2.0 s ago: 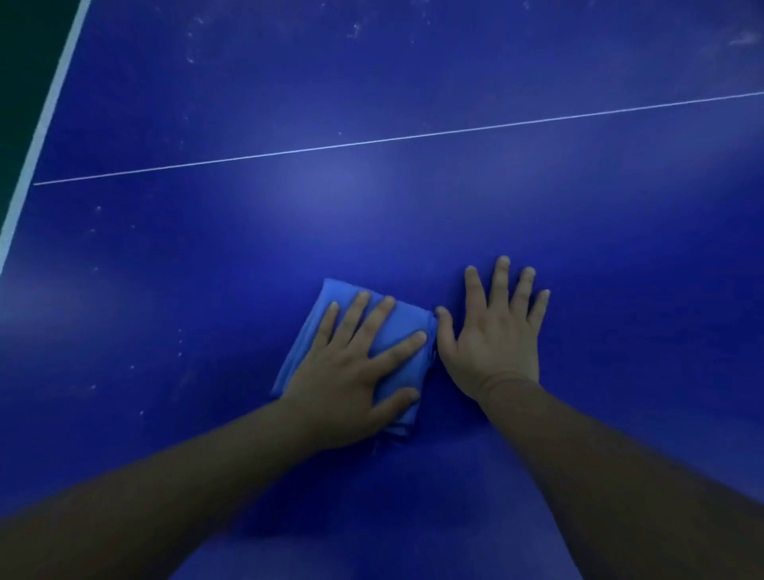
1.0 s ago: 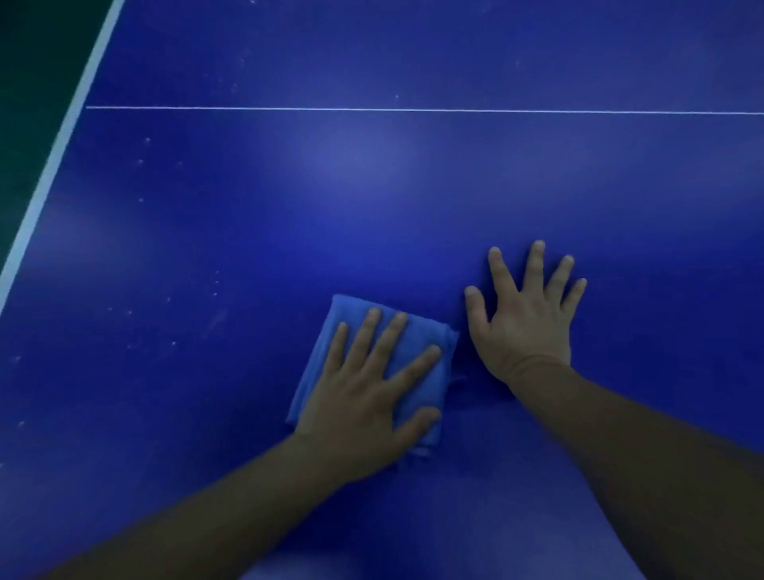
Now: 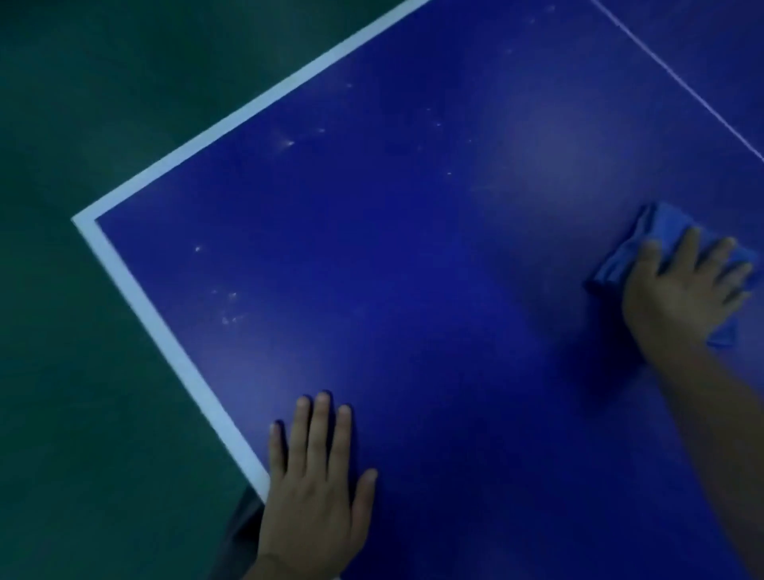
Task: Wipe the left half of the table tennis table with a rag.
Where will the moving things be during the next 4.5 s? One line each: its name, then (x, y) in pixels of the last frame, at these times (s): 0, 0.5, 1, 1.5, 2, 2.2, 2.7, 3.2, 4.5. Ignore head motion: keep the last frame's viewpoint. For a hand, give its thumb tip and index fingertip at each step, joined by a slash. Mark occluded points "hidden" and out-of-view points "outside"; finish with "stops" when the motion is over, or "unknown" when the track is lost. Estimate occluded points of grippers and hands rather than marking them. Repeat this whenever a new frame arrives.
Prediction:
folded blue rag: (678, 277) (493, 293) (357, 352) (285, 310) (360, 271) (435, 414) (319, 369) (267, 289) (293, 266)
left hand: (371, 466)/(341, 409) (365, 463)/(340, 404) (303, 447)/(227, 445) (291, 460)/(228, 442) (283, 468)/(226, 444) (276, 485)/(226, 456) (268, 467)/(209, 440) (346, 461)/(345, 393) (203, 424)/(214, 359)
right hand: (655, 249)/(698, 237) (465, 272)/(505, 247) (319, 357)/(336, 308) (241, 334)/(250, 280) (329, 288)/(337, 237) (394, 417)/(420, 362) (283, 393)/(278, 340) (232, 310)/(220, 268) (263, 266)/(279, 226)

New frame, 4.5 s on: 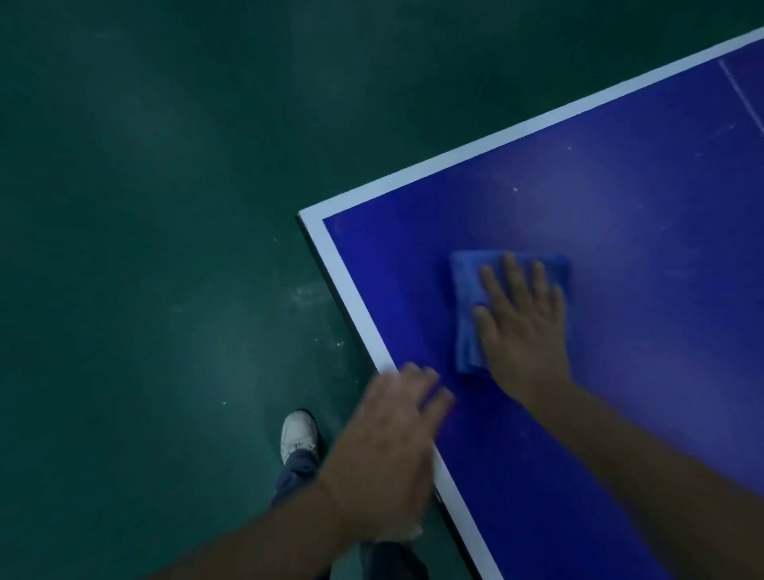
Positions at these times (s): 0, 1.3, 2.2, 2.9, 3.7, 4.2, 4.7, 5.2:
folded blue rag: (511, 312) (481, 180) (675, 276) (524, 175) (565, 458) (579, 360) (675, 304) (732, 245)
left hand: (420, 457)/(442, 393) (388, 214)/(363, 183) (400, 225)/(396, 191) (402, 225)/(395, 190) (408, 227)/(405, 187) (423, 218)/(436, 179) (560, 168)/(571, 141) (549, 173)/(563, 145)
right hand: (482, 306)/(492, 267) (459, 156)/(481, 132) (664, 241)/(691, 245) (500, 158)/(511, 133) (567, 416)/(602, 428) (581, 316)/(614, 337) (685, 260)/(713, 282) (740, 207)/outside

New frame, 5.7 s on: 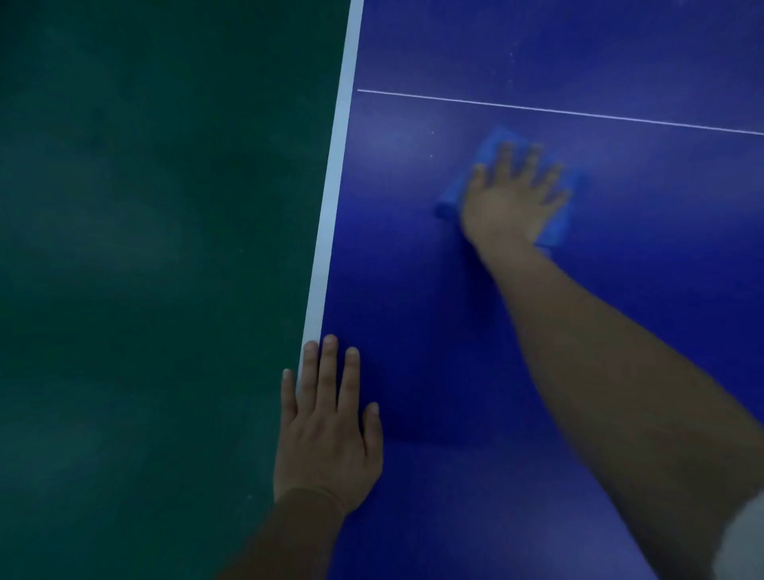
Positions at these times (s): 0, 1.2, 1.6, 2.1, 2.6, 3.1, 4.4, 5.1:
folded blue rag: (510, 195) (441, 158) (462, 164) (472, 146) (474, 93) (543, 91) (443, 12) (522, 17)
left hand: (368, 403)/(345, 351) (393, 302)/(367, 250) (356, 197)/(335, 145) (366, 182)/(349, 142) (369, 194)/(348, 163) (361, 95)/(334, 81) (366, 94)/(336, 76) (382, 97)/(352, 80)
right hand: (482, 168)/(513, 146) (407, 143)/(429, 114) (432, 138)/(466, 120) (447, 125)/(468, 107) (446, 76)/(470, 55) (521, 65)/(554, 60) (413, 0)/outside outside

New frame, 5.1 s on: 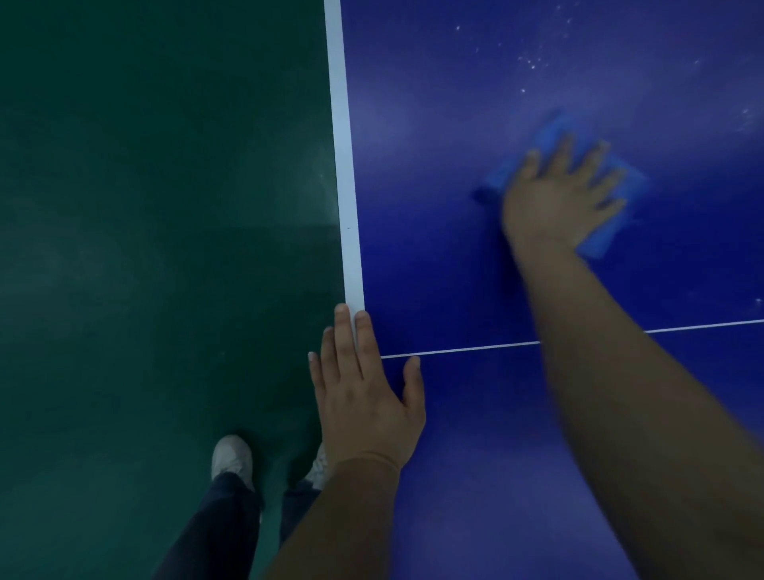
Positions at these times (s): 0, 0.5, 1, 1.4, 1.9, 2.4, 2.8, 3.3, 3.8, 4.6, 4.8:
folded blue rag: (563, 187) (517, 249) (590, 299) (700, 322) outside outside (760, 372) outside (667, 265) (578, 184) (483, 149)
left hand: (408, 358)/(358, 316) (407, 358)/(357, 317) (407, 358)/(355, 316) (413, 375)/(372, 313) (445, 351)/(441, 300) (439, 352)/(435, 300) (436, 353)/(433, 298) (440, 351)/(434, 299) (437, 352)/(434, 302) (413, 224)/(397, 184) (411, 180)/(384, 144)
right hand: (536, 155)/(575, 138) (476, 233)/(503, 198) (556, 281)/(583, 250) (674, 298)/(698, 276) outside (746, 349)/outside (745, 340)/outside (758, 300)/outside (638, 242)/(658, 214) (561, 146)/(602, 133) (448, 140)/(457, 111)

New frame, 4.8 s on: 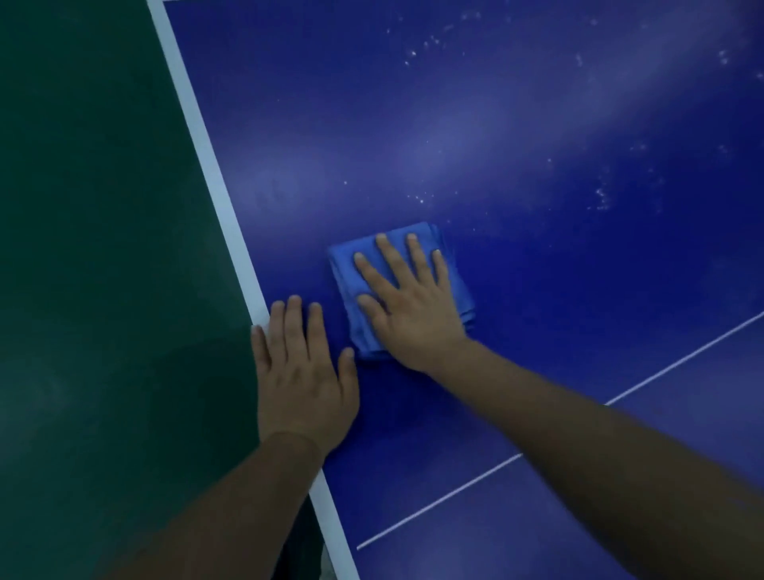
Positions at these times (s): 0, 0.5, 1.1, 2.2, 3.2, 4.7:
folded blue rag: (400, 289) (480, 207) (448, 149) (304, 143) (277, 118) (212, 9)
left hand: (342, 348)/(306, 310) (342, 350)/(308, 314) (342, 352)/(309, 317) (346, 354)/(311, 314) (337, 363)/(315, 323) (293, 232)/(258, 194)
right hand: (366, 293)/(366, 257) (456, 197)/(470, 170) (421, 134)/(442, 115) (255, 152)/(257, 116) (228, 115)/(238, 82) (163, 5)/outside

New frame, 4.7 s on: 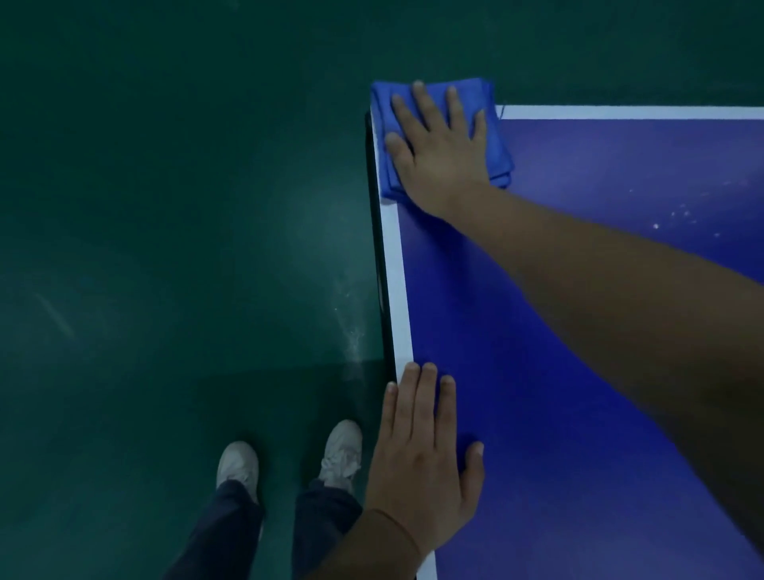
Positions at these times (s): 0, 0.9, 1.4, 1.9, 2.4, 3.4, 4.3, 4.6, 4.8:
folded blue rag: (439, 139) (566, 149) (487, 234) (520, 237) (596, 168) (449, 338) (486, 568) outside outside
left hand: (472, 441)/(439, 378) (469, 440)/(435, 377) (437, 371)/(418, 321) (476, 151)/(454, 122) (471, 160)/(455, 128) (431, 213)/(462, 190) (453, 284)/(483, 277) stops
right hand: (391, 132)/(397, 94) (526, 133)/(544, 100) (443, 234)/(446, 196) (468, 229)/(472, 198) (560, 142)/(577, 122) (447, 288)/(481, 307) (531, 545)/outside (517, 577)/outside outside

